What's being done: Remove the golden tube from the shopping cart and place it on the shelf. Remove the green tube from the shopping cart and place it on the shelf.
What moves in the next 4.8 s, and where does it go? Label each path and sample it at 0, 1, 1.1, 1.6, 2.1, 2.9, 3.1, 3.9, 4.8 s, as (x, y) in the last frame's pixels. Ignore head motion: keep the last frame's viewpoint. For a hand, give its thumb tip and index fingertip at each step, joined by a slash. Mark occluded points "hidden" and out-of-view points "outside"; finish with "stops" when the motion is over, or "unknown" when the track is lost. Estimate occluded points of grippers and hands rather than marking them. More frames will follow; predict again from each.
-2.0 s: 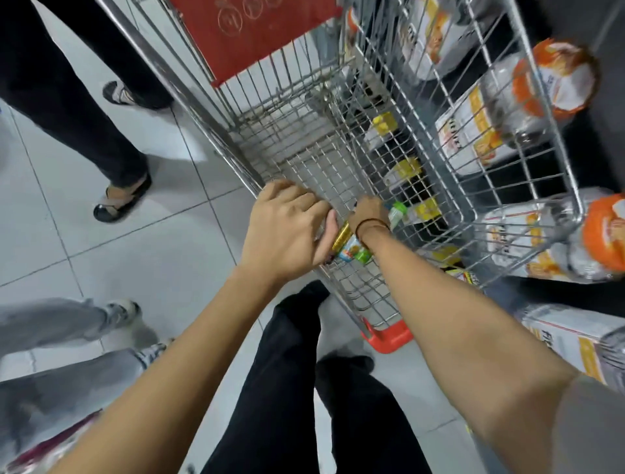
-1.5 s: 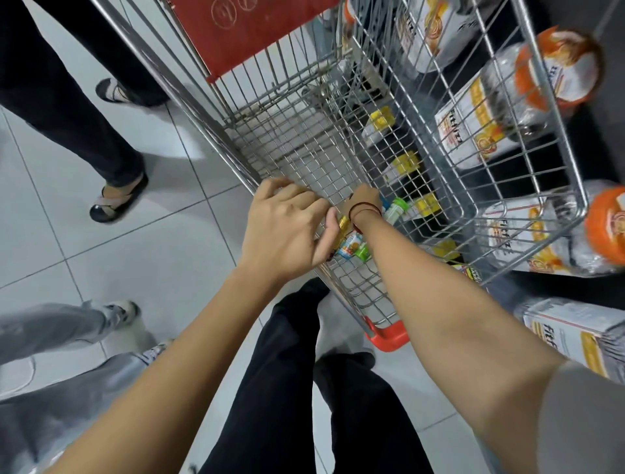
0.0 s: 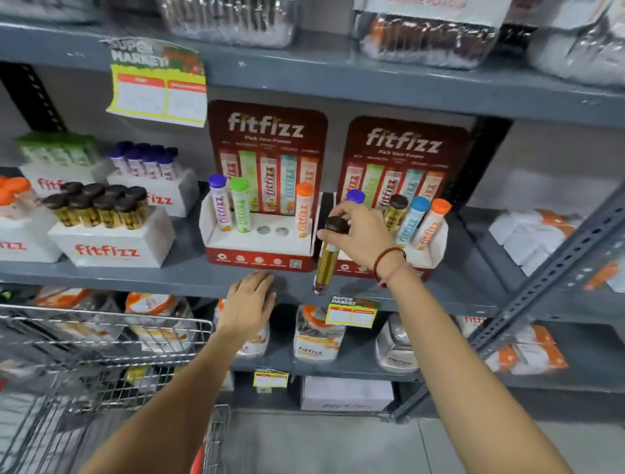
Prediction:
golden tube with black cap: (328, 256) (286, 216) (280, 210) (264, 201) stops
green-capped tube: (170, 430) (170, 430) (170, 430) (170, 430) (170, 430) (170, 430) (170, 430) (183, 437) (163, 360)
left hand: (271, 292)/(269, 275) (253, 293)/(247, 270) (253, 294)/(247, 269) (252, 295)/(248, 269) (252, 296)/(247, 270) (89, 410)/(80, 395) (65, 467)/(57, 453) (86, 471)/(84, 469) (95, 447)/(96, 446)
right hand: (317, 231)/(330, 220) (295, 200)/(279, 185) (290, 194)/(273, 177) (271, 185)/(258, 168) (268, 194)/(249, 178) (143, 351)/(134, 347) (144, 410)/(143, 407) (168, 414)/(178, 406) (155, 338)/(156, 323)

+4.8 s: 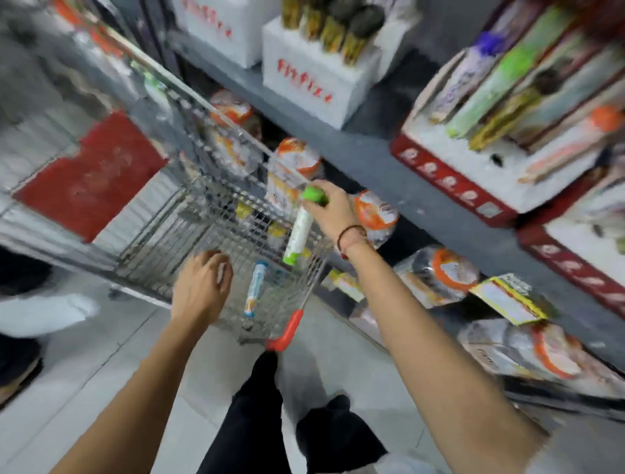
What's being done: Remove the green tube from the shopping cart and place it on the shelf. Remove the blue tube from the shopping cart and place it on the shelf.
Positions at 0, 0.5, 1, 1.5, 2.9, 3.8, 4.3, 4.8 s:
green-capped tube: (302, 227) (538, 180) outside outside outside hidden hidden hidden
left hand: (228, 264)/(227, 262) (415, 219)/(422, 201) (482, 272)/(497, 244) (482, 273)/(501, 244) (481, 273)/(500, 244) (240, 244)/(240, 222) (202, 271)/(198, 261) (208, 271)/(202, 267)
right hand: (305, 203)/(309, 188) (560, 148)/(585, 126) outside outside outside (304, 207)/(299, 203) (259, 282)/(261, 284) (249, 280)/(262, 265)

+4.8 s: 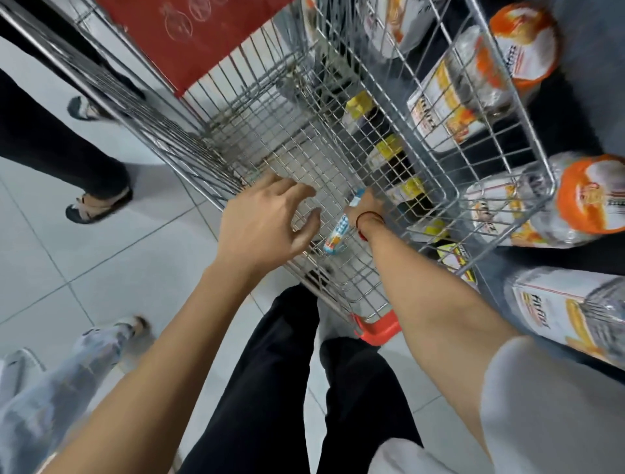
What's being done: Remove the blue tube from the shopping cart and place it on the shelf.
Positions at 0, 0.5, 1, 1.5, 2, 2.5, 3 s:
blue-capped tube: (344, 224) (373, 192) outside hidden hidden hidden hidden
left hand: (319, 207)/(311, 195) (320, 209)/(312, 201) (509, 215)/(525, 199) outside outside outside outside
right hand: (345, 209)/(365, 195) (380, 195)/(387, 178) outside unknown

